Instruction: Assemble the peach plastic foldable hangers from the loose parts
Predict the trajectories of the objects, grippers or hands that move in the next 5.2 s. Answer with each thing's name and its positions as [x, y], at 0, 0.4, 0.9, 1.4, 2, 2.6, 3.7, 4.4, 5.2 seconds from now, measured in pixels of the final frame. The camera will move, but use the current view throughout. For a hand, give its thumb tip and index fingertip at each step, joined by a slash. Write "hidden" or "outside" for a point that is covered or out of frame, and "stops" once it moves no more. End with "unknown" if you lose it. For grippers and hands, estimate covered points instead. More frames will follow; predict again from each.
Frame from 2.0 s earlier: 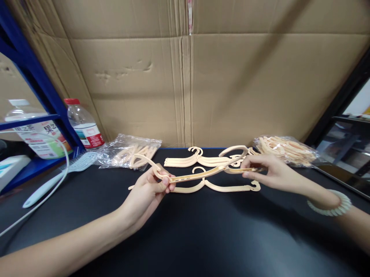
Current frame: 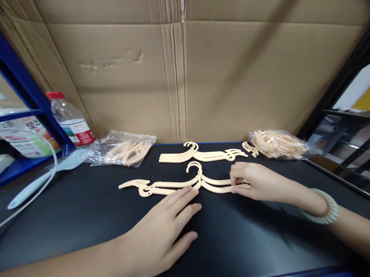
left hand: [190, 233]/[205, 209] [190, 232]/[205, 207] [191, 232]/[207, 205] [185, 218]/[196, 226] [183, 213]/[190, 223] [179, 203]/[183, 218] [180, 209]/[180, 215] [183, 206]/[182, 213] [185, 210]/[190, 208]
right hand: [232, 188]/[237, 190] [231, 187]/[240, 186] [234, 184]/[244, 182] [252, 161]/[253, 167] [248, 162]/[243, 166] [247, 159]/[243, 166] [248, 154]/[246, 156] [248, 154]/[247, 155] [256, 141]/[251, 145]

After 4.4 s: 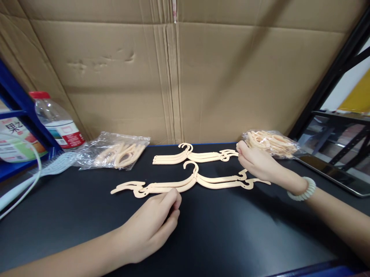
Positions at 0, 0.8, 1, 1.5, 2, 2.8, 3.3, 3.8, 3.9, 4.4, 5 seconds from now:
peach foldable hanger: [188, 158] [188, 158] [188, 158] [188, 158] [188, 158] [188, 158] [188, 158] [189, 158] [189, 158] [199, 143] [211, 146]
curved peach hanger end piece: [243, 148] [243, 148] [243, 148] [244, 148] [243, 148] [230, 143] [180, 192] [169, 186] [167, 185] [136, 159] [134, 157]
left hand: [175, 210]/[175, 218] [178, 214]/[182, 211] [177, 214]/[183, 212] [177, 216]/[183, 220] [177, 217]/[185, 221] [185, 217]/[192, 215] [186, 191]/[187, 200] [183, 191]/[183, 197] [184, 191]/[181, 196] [159, 163]/[157, 166] [156, 164]/[153, 166]
right hand: [242, 154]/[241, 156] [249, 141]/[244, 145] [250, 149]/[246, 152] [250, 152]/[249, 159] [251, 153]/[250, 159] [238, 143]/[235, 141] [200, 195]/[201, 192] [220, 162]/[217, 162] [218, 162]/[218, 163] [228, 158]/[224, 155] [231, 157]/[230, 156]

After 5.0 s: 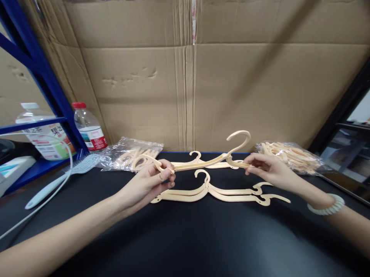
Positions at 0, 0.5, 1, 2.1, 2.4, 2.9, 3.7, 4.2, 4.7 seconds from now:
peach foldable hanger: [208, 189] [208, 189] [208, 189] [208, 189] [208, 189] [208, 189] [208, 189] [208, 189] [213, 181]
peach foldable hanger: [208, 184] [208, 184] [208, 184] [208, 184] [208, 184] [208, 184] [208, 184] [208, 184] [211, 177]
peach foldable hanger: [225, 156] [226, 161] [224, 165] [220, 165] [217, 163] [212, 150] [212, 194] [213, 194] [212, 185]
curved peach hanger end piece: [147, 191] [147, 191] [147, 191] [147, 191] [147, 191] [147, 191] [147, 191] [147, 191] [158, 178]
curved peach hanger end piece: [156, 163] [158, 164] [159, 165] [157, 166] [152, 165] [143, 165] [138, 220] [147, 204] [156, 187]
left hand: [173, 170]/[170, 172] [175, 174]/[171, 175] [177, 177]/[170, 178] [175, 178]/[165, 179] [172, 178]/[163, 178] [167, 166]/[161, 167] [196, 250]/[217, 233] [198, 247]/[207, 211] [198, 233]/[201, 197]
right hand: [246, 169]/[244, 167] [246, 169]/[245, 168] [246, 168]/[244, 167] [248, 166]/[245, 166] [246, 168]/[243, 168] [244, 169]/[241, 169] [261, 208]/[255, 207] [257, 202]/[258, 204] [248, 187]/[250, 189]

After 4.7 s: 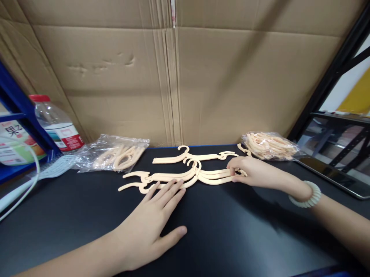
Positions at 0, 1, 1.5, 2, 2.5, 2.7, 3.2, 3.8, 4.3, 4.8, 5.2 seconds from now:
left hand: [185, 227]/[188, 191] [166, 191]/[177, 179] [173, 206]/[193, 198] [179, 223]/[202, 219] [179, 224]/[202, 220] [178, 223]/[199, 221] [170, 214]/[174, 227] [174, 215]/[184, 223] [173, 213]/[184, 221] [171, 206]/[178, 219] [172, 208]/[182, 217]
right hand: [233, 177]/[235, 178] [228, 179]/[224, 172] [231, 177]/[225, 169] [254, 240]/[248, 252] [253, 237]/[251, 259] [246, 239]/[245, 256] [243, 246]/[242, 252] [243, 248]/[242, 252] [244, 248]/[242, 253] [244, 247]/[240, 252] [240, 210]/[235, 213]

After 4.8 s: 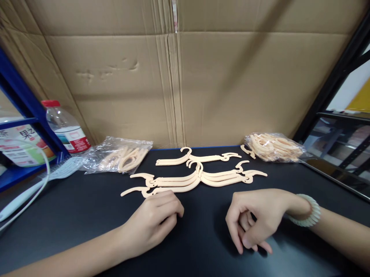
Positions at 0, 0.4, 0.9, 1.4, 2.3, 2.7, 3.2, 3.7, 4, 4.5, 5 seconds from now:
peach foldable hanger: [189, 157] [189, 157] [189, 157] [189, 157] [189, 157] [188, 157] [190, 154] [205, 149] [216, 159] [217, 168] [215, 171]
curved peach hanger end piece: [249, 152] [249, 152] [249, 152] [244, 152] [173, 205] [173, 197] [166, 198] [141, 188] [135, 182] [135, 181] [138, 183]
left hand: [173, 208]/[180, 221] [175, 210]/[184, 219] [177, 212]/[188, 222] [177, 214]/[187, 224] [194, 204]/[198, 208] [190, 201]/[186, 208] [186, 201]/[185, 202] [174, 190]/[171, 190] [160, 184]/[159, 185] [159, 188]/[156, 191] [161, 191]/[158, 196]
right hand: [247, 251]/[244, 256] [243, 213]/[238, 216] [256, 152]/[247, 153] [248, 154]/[244, 158] [195, 210]/[200, 207] [212, 159]/[209, 160] [210, 159]/[211, 160] [227, 157]/[223, 157] [230, 169]/[227, 168] [232, 173]/[228, 175] [234, 175]/[229, 178]

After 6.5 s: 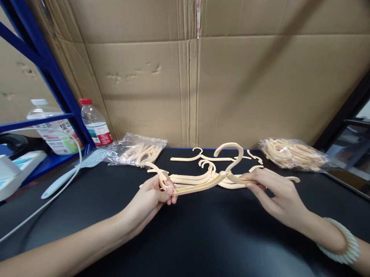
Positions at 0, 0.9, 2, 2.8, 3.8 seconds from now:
peach foldable hanger: [224, 175] [226, 157] [216, 182] [217, 179] [217, 179]
curved peach hanger end piece: [160, 175] [163, 168] [158, 184] [164, 177] [165, 177]
left hand: [175, 198]/[169, 190] [191, 204]/[189, 214] [192, 236]/[207, 211] [193, 233]/[205, 205] [192, 228]/[204, 205]
right hand: [249, 183]/[243, 181] [246, 178]/[240, 174] [241, 186]/[238, 189] [240, 184]/[229, 176] [242, 183]/[232, 178]

